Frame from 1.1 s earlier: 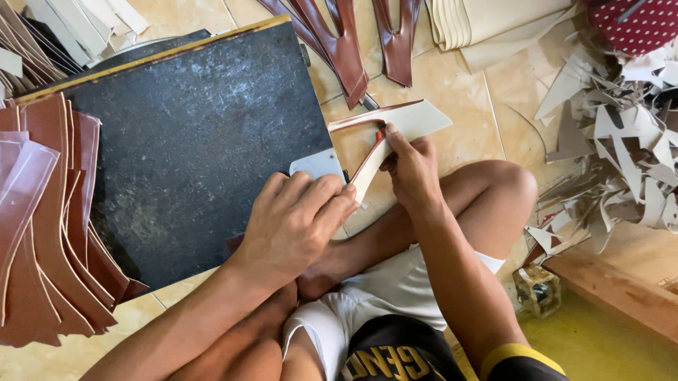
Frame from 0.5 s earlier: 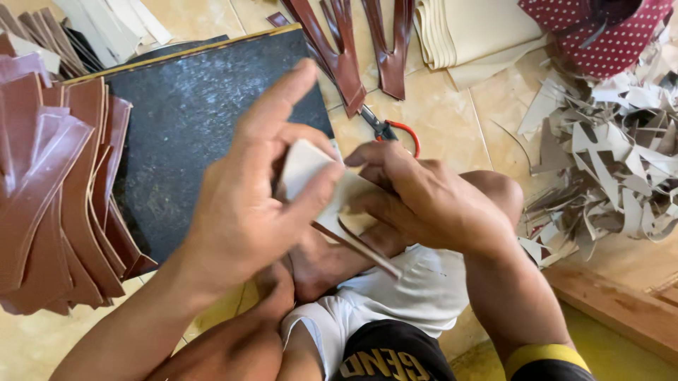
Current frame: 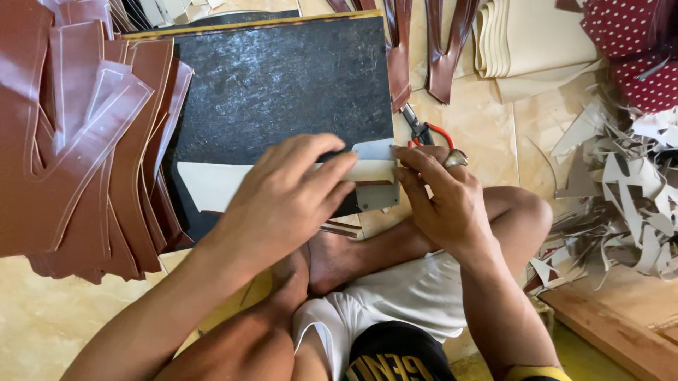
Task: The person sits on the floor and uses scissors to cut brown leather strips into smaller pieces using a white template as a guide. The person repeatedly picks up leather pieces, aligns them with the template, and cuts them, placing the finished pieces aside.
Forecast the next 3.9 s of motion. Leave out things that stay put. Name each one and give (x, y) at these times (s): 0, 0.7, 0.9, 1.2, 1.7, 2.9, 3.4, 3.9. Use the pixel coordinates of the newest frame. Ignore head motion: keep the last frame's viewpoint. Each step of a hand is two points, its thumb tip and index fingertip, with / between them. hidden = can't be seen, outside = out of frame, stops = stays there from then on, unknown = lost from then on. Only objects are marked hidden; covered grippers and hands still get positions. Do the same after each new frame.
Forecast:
Y-shaped brown leather piece with cream backing: (233, 186) (236, 188) (243, 216) (245, 213) (374, 180) (408, 183) (471, 279) (428, 203)
left hand: (345, 188)/(345, 160) (343, 197)/(364, 178) (356, 195)/(371, 174) (373, 191)/(370, 170) (373, 191)/(368, 173) (381, 207)/(392, 185) (433, 282)/(476, 205) (430, 239)/(460, 150)
right hand: (403, 170)/(398, 153) (418, 190)/(391, 170) (406, 160)/(401, 157) (396, 149)/(391, 159) (402, 136)/(397, 149) (467, 146)/(459, 157) (514, 312)/(528, 296) (428, 249)/(437, 212)

